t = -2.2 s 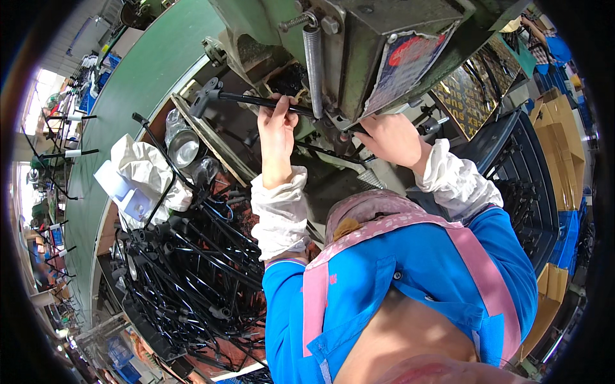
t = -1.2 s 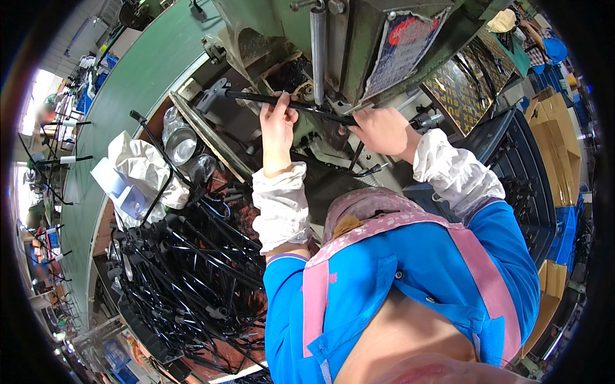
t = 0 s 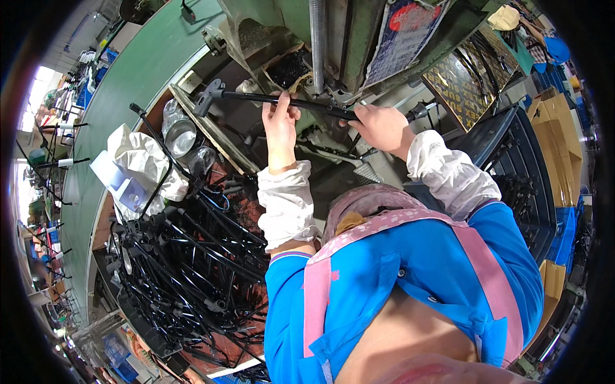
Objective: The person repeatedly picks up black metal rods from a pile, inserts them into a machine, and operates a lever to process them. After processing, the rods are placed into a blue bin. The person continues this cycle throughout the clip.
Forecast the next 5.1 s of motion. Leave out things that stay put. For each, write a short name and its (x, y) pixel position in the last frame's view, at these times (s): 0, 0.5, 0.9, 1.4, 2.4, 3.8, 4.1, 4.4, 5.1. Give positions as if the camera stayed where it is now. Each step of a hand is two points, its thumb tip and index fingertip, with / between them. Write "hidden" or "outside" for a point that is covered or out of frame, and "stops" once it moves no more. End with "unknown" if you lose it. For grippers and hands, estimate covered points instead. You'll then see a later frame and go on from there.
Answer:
black metal tube frame with plastic joints: (312, 107) (312, 106) (313, 106) (311, 104) (322, 148) (520, 212) (512, 205) (488, 206) hidden
left hand: (284, 94)/(282, 94) (287, 93)/(285, 92) (287, 89)/(286, 93) (287, 92)/(288, 94) (323, 170)/(320, 169) (515, 172)/(514, 161) (510, 164)/(509, 152) (485, 185)/(481, 177) (414, 197)/(410, 192)
right hand: (352, 124)/(366, 119) (353, 124)/(366, 120) (351, 127)/(365, 122) (356, 128)/(372, 121) (361, 133)/(377, 128) (533, 236)/(530, 239) (524, 233)/(520, 237) (498, 227)/(496, 234) (493, 151)/(492, 148)

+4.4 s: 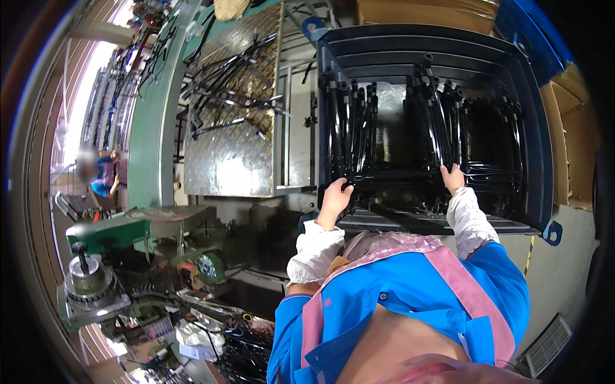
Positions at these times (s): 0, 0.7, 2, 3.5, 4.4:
left hand: (350, 186)/(344, 179) (286, 280)/(285, 276) (272, 311)/(273, 309) (263, 308)/(264, 305) (264, 304)/(265, 301)
right hand: (442, 165)/(451, 169) (300, 177)/(300, 171) (194, 265)/(192, 261) stops

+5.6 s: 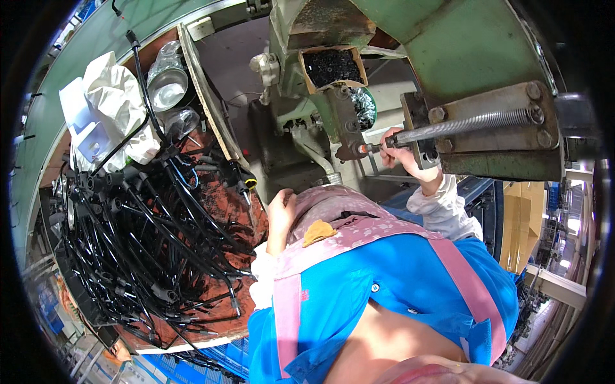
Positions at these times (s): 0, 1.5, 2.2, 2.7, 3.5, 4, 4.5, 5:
black bent metal crossbar: hidden hidden hidden hidden (201, 265) (213, 241) (292, 230) (386, 209)
left hand: (294, 196)/(291, 191) (224, 218)/(214, 217) (199, 242)/(188, 243) (201, 253)/(181, 242) (176, 265)/(152, 252) (175, 254)/(152, 253) (201, 262)/(199, 236) (315, 214)/(290, 190)
right hand: (387, 148)/(386, 148) (363, 194)/(365, 191) (341, 203)/(341, 198) (277, 228)/(278, 221) (217, 249)/(215, 246) (269, 228)/(266, 219) (372, 231)/(371, 217) (429, 204)/(433, 199)

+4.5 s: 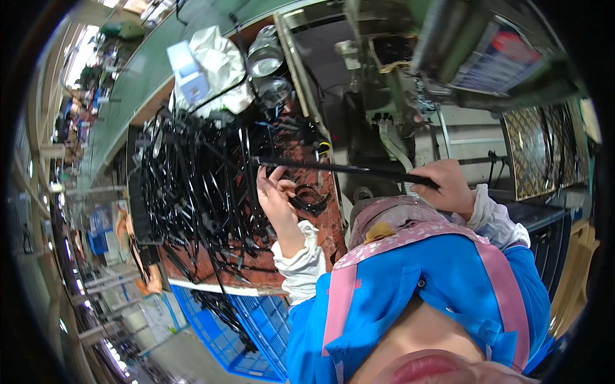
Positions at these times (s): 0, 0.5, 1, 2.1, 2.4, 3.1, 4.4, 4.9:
black bent metal crossbar: (341, 169) (432, 174) (476, 170) (511, 154) (476, 164) (445, 175) (429, 148) (426, 145)
black metal rod with plastic joint: hidden hidden hidden hidden hidden hidden (234, 187) (228, 173)
left hand: (258, 178)/(265, 164) (360, 150)/(344, 127) (413, 174)/(412, 161) (469, 220)/(478, 219) (461, 150)/(461, 142) (402, 144)/(408, 145) (353, 150)/(351, 146) (239, 194)/(230, 196)
right hand: (414, 190)/(415, 174) (483, 194)/(486, 187) (509, 174)/(513, 166) (503, 163)/(499, 152) (483, 194)/(486, 179) (457, 189)/(457, 178) (416, 152)/(416, 150) (427, 146)/(426, 141)

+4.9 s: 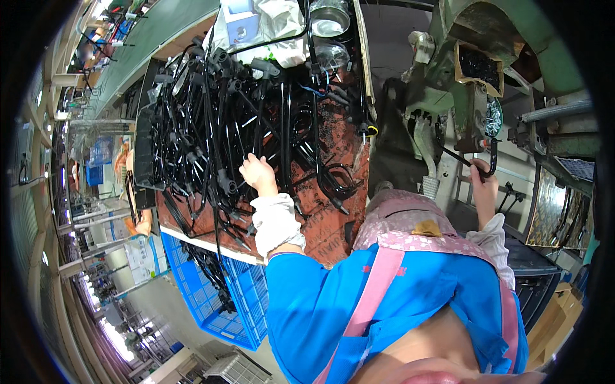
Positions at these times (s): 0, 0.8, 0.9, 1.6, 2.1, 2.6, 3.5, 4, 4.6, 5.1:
black bent metal crossbar: (471, 165) (474, 150) (474, 152) (493, 185) (483, 166) (468, 172) (469, 173) (478, 177) (467, 160) (465, 159)
black metal rod with plastic joint: (258, 134) (187, 138) (201, 125) (510, 137) (506, 105) (493, 108) (489, 98) (471, 113) (455, 118) (455, 115)
left hand: (262, 158)/(251, 158) (195, 157)/(202, 139) (211, 143)/(216, 119) (478, 130)/(474, 134) (476, 91)/(475, 92) (471, 99)/(469, 96) (477, 94)/(471, 96) (468, 109)/(470, 106) (471, 68)/(473, 70) (470, 64)/(473, 64)
right hand: (472, 167)/(472, 161) (462, 163)/(464, 158) (463, 165)/(466, 158) (497, 193)/(497, 179) (506, 180)/(502, 170) (484, 166)/(493, 164) (489, 166)/(495, 167) (487, 208)/(496, 196) (481, 223)/(489, 210) (477, 219)/(483, 208)

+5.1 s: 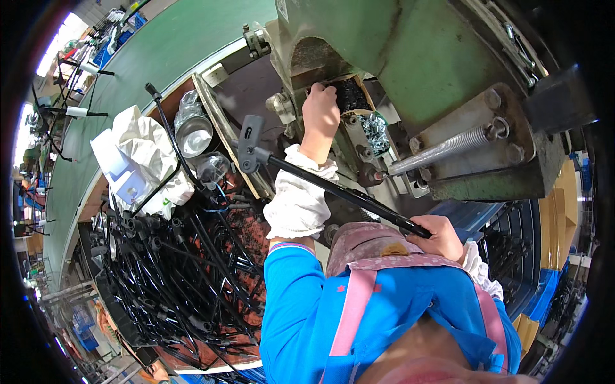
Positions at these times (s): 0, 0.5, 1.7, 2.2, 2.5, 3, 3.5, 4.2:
black bent metal crossbar: (370, 200) (370, 200) (382, 198) (391, 197) (398, 191) (403, 194) (395, 189) (375, 196)
black metal rod with plastic joint: (332, 187) (327, 190) (332, 187) (336, 185) (337, 187) (342, 184) (339, 144) (332, 139)
left hand: (330, 99)/(332, 96) (329, 97)/(328, 94) (354, 96)/(352, 95) (356, 95)/(354, 89) (372, 153)/(372, 144) (383, 167)/(381, 164) (344, 147)/(343, 141) (341, 136)/(340, 139)
right hand: (411, 241)/(411, 228) (406, 242)/(406, 227) (408, 237)/(408, 221) (410, 234)/(412, 216) (412, 229)/(412, 209) (418, 226)/(417, 206) (403, 188)/(402, 171) (387, 179)/(388, 172)

